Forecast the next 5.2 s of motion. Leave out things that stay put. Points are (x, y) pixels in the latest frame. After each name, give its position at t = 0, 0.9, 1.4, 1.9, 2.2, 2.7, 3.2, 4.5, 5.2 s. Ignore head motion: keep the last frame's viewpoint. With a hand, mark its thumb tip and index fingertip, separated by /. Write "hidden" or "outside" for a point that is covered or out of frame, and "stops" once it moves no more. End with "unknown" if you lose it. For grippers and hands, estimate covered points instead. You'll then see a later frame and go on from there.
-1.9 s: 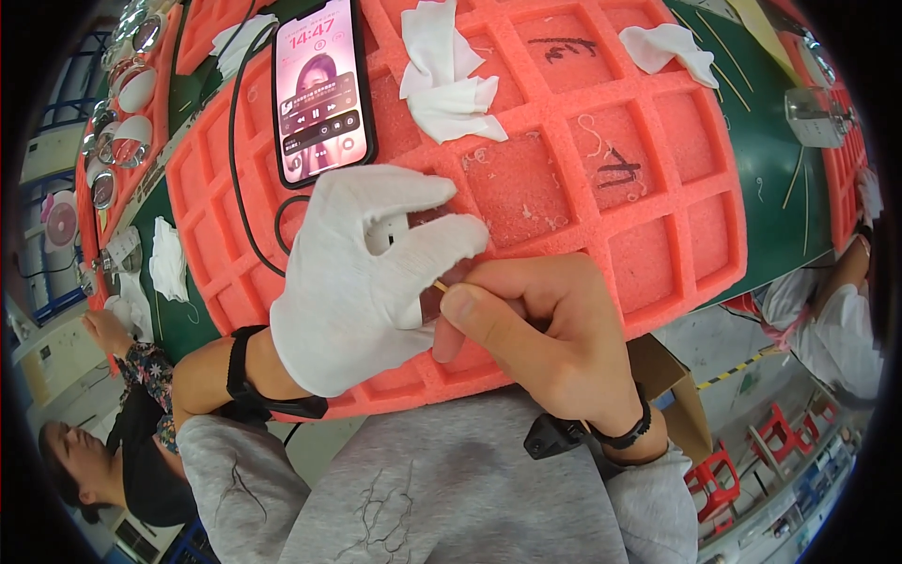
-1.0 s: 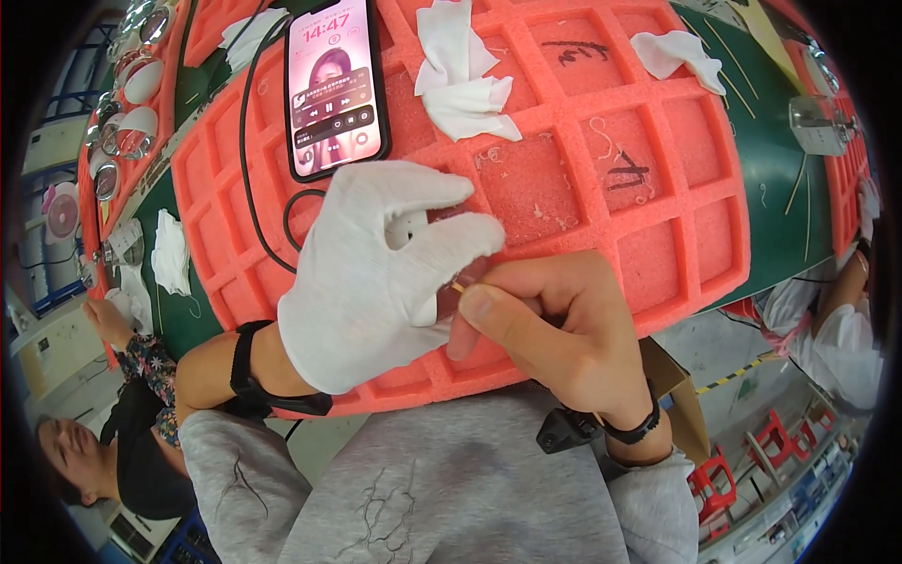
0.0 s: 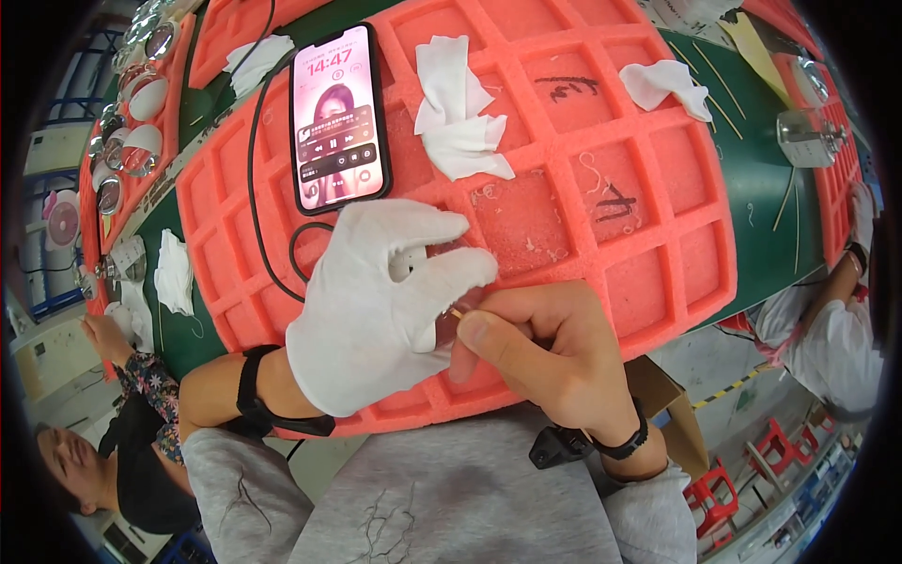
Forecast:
white and clear egg-shaped device: (430, 282) (428, 283) (425, 282) (427, 284) (425, 279) (416, 277) (428, 303) (446, 300) (441, 294)
thin wooden stick: (524, 374) (522, 376) (521, 376) (524, 378) (523, 367) (562, 343) (643, 309) (624, 375) (641, 316)
right hand: (466, 329)/(457, 371) (465, 324)/(451, 367) (468, 327)/(454, 369) (468, 326)/(457, 373) (469, 317)/(456, 363) (551, 286)/(505, 292) (560, 281)/(488, 281) (523, 304)/(498, 304) (521, 310)/(488, 308)

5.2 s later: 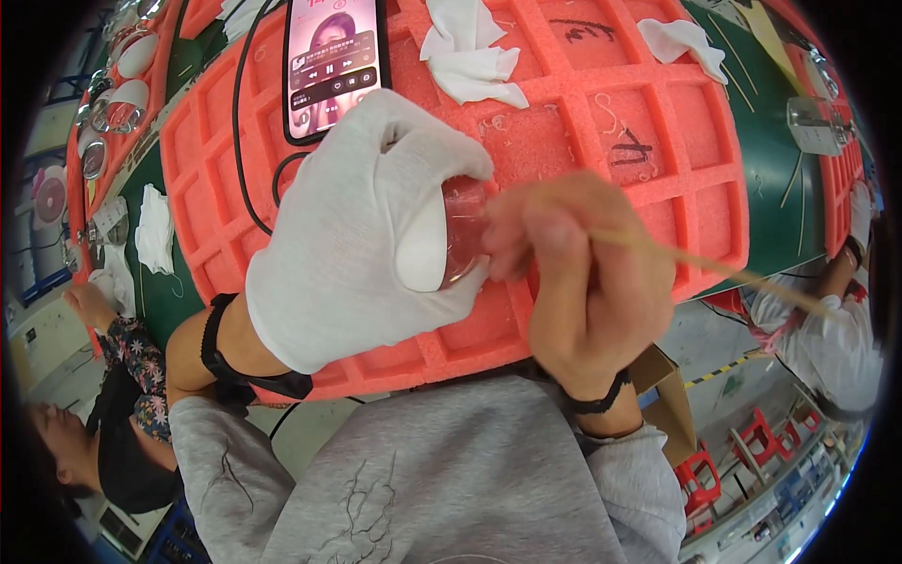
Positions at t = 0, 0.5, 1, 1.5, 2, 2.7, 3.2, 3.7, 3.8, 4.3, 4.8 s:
white and clear egg-shaped device: (443, 234) (439, 236) (440, 234) (432, 239) (449, 227) (478, 245) (467, 241) (459, 233) (449, 236) (435, 230) (429, 227)
thin wooden stick: (676, 255) (655, 312) (683, 250) (645, 155) (556, 101) (583, 190) (586, 151) (630, 139) (622, 149) (607, 96) (615, 107)
left hand: (451, 261)/(471, 169) (459, 261)/(472, 165) (453, 258)/(470, 169) (448, 258)/(478, 171) (454, 278)/(489, 159) (461, 269)/(482, 223) (464, 270)/(486, 218) (457, 269)/(495, 191) (452, 269)/(485, 186) (446, 279)/(472, 185) (452, 275)/(481, 177)
right hand: (542, 242)/(503, 240) (548, 212)/(511, 212) (537, 213)/(507, 216) (588, 177)/(527, 213) (481, 150)/(465, 221) (488, 204)/(474, 231) (502, 192)/(487, 224) (491, 198)/(476, 227) (492, 194)/(474, 226) (509, 143)/(477, 207) (505, 162)/(477, 212)

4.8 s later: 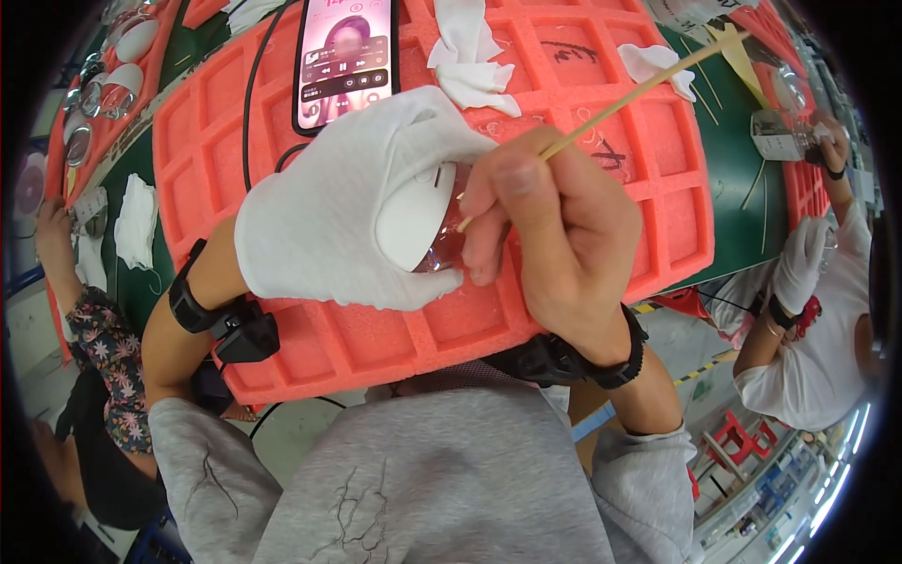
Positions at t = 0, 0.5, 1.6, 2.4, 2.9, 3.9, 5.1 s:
thin wooden stick: (603, 116) (617, 133) (607, 129) (606, 127) (612, 144) (615, 159) (852, 189)
left hand: (445, 266)/(479, 174) (443, 270)/(483, 170) (447, 272)/(486, 176) (441, 273)/(485, 178) (432, 268)/(478, 182) (436, 278)/(470, 196) (449, 259)/(460, 192)
right hand: (511, 157)/(479, 202) (520, 155)/(483, 199) (509, 153)/(474, 198) (493, 181)/(464, 215) (512, 168)/(480, 205) (525, 180)/(489, 213) (846, 167)/(833, 154)

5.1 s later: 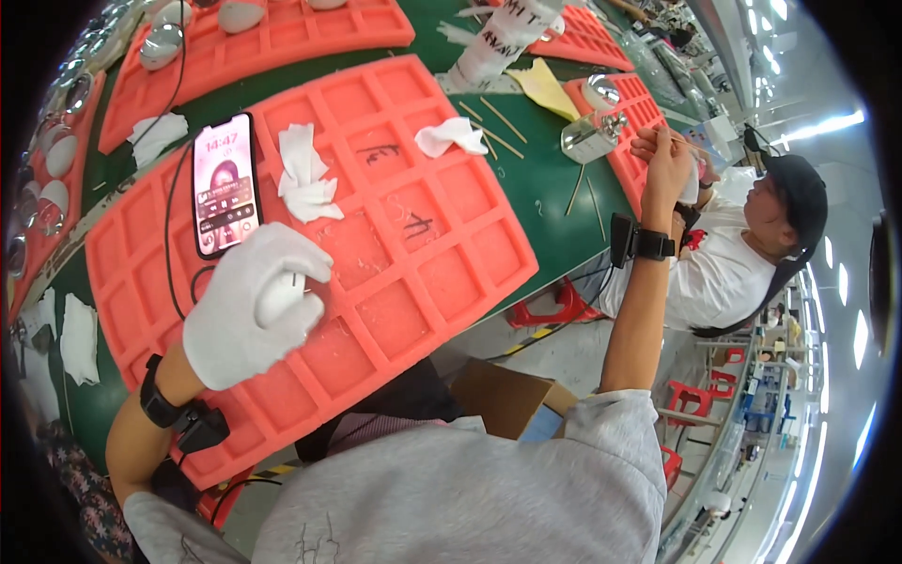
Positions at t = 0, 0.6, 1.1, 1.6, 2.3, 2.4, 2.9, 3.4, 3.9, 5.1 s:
white and clear egg-shaped device: (289, 298) (295, 306) (289, 315) (306, 304) (315, 308) (315, 308) (313, 310) (306, 314) (305, 311) (325, 309)
thin wooden stick: (674, 138) (659, 135) (657, 130) (533, 201) (388, 265) (385, 265) (376, 275) (377, 272) (381, 290) (412, 303)
left hand: (316, 328)/(309, 280) (317, 338)/(318, 271) (314, 337)/(307, 276) (322, 340)/(323, 278) (319, 339)/(321, 282) (318, 339)/(321, 281) (317, 340)/(325, 280) stops
right hand: (661, 124)/(646, 122) (634, 116)/(626, 120) (632, 113)/(625, 120) (526, 189)/(491, 209) (367, 267)/(346, 281) (368, 268)/(347, 281) (353, 279)/(340, 286) (344, 286)/(334, 283) (341, 306)/(337, 288) (339, 311)/(332, 302)

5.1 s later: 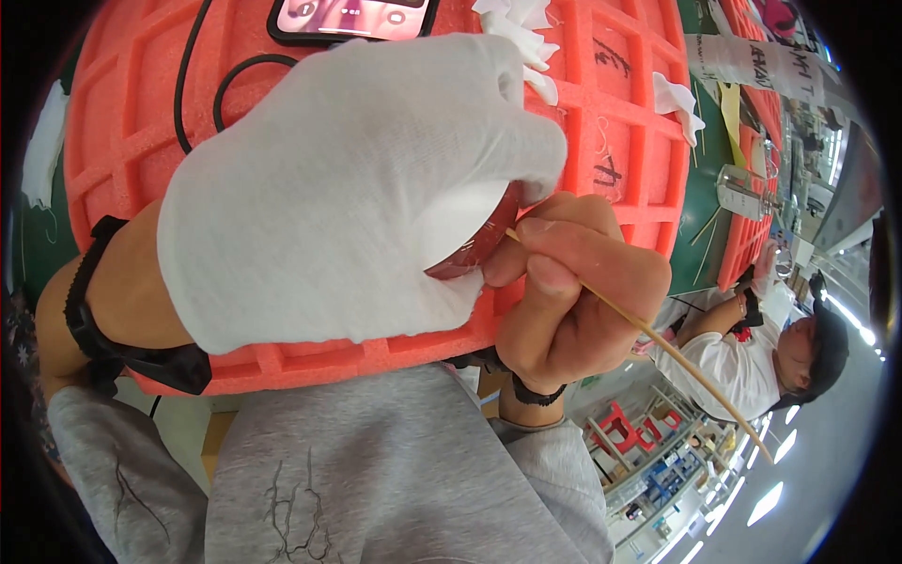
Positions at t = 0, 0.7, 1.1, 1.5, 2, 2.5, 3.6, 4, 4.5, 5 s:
thin wooden stick: (645, 329) (628, 347) (631, 348) (633, 351) (644, 329) (644, 325) (647, 353) (636, 363) (650, 340) (666, 289)
left hand: (439, 252)/(512, 196) (457, 278)/(527, 228) (454, 273)/(535, 218) (451, 275)/(532, 217) (447, 270)/(532, 208) (431, 255)/(501, 190) (425, 250)/(486, 177) (429, 250)/(494, 179) (432, 245)/(496, 176) (438, 240)/(499, 172)
right hand: (496, 247)/(505, 234) (524, 264)/(539, 240) (514, 271)/(530, 246) (485, 260)/(525, 241) (488, 240)/(534, 230) (473, 244)/(522, 224) (483, 256)/(508, 255) (491, 249)/(514, 254) (484, 253)/(516, 258) (485, 259)/(501, 268)

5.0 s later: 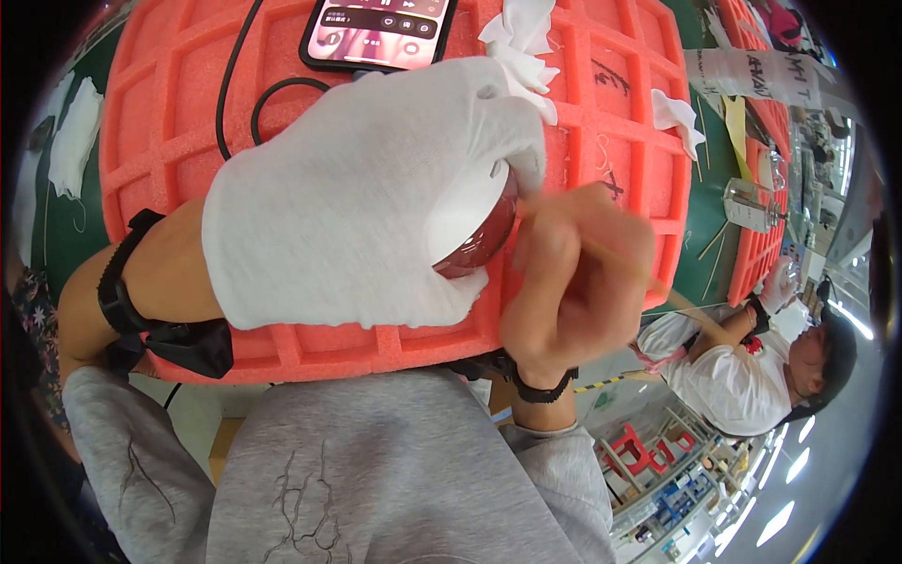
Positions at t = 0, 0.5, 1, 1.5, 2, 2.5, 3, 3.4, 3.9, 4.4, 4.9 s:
white and clear egg-shaped device: (474, 220) (466, 216) (455, 233) (444, 222) (470, 227) (484, 226) (468, 221) (458, 220) (447, 220) (446, 223) (455, 226)
thin wooden stick: (655, 286) (617, 346) (663, 261) (645, 249) (640, 284) (631, 323) (620, 363) (648, 224) (639, 230) (650, 203) (649, 262)
left hand: (451, 247)/(504, 186) (438, 253)/(491, 191) (458, 210)/(492, 193) (445, 278)/(510, 193) (461, 267)/(515, 190) (465, 255)/(512, 185) (453, 252)/(511, 185) (439, 270)/(527, 204) (421, 259)/(512, 157) (419, 243)/(503, 159) (436, 239)/(535, 160)
right hand: (492, 263)/(504, 268) (528, 238)/(519, 230) (585, 219)/(580, 210) (552, 235)/(542, 232) (502, 266)/(515, 264) (504, 255)/(512, 260) (515, 229)/(525, 228) (568, 212)/(544, 218) (525, 226)/(528, 218) (511, 206)/(522, 211) (480, 232)/(508, 233)

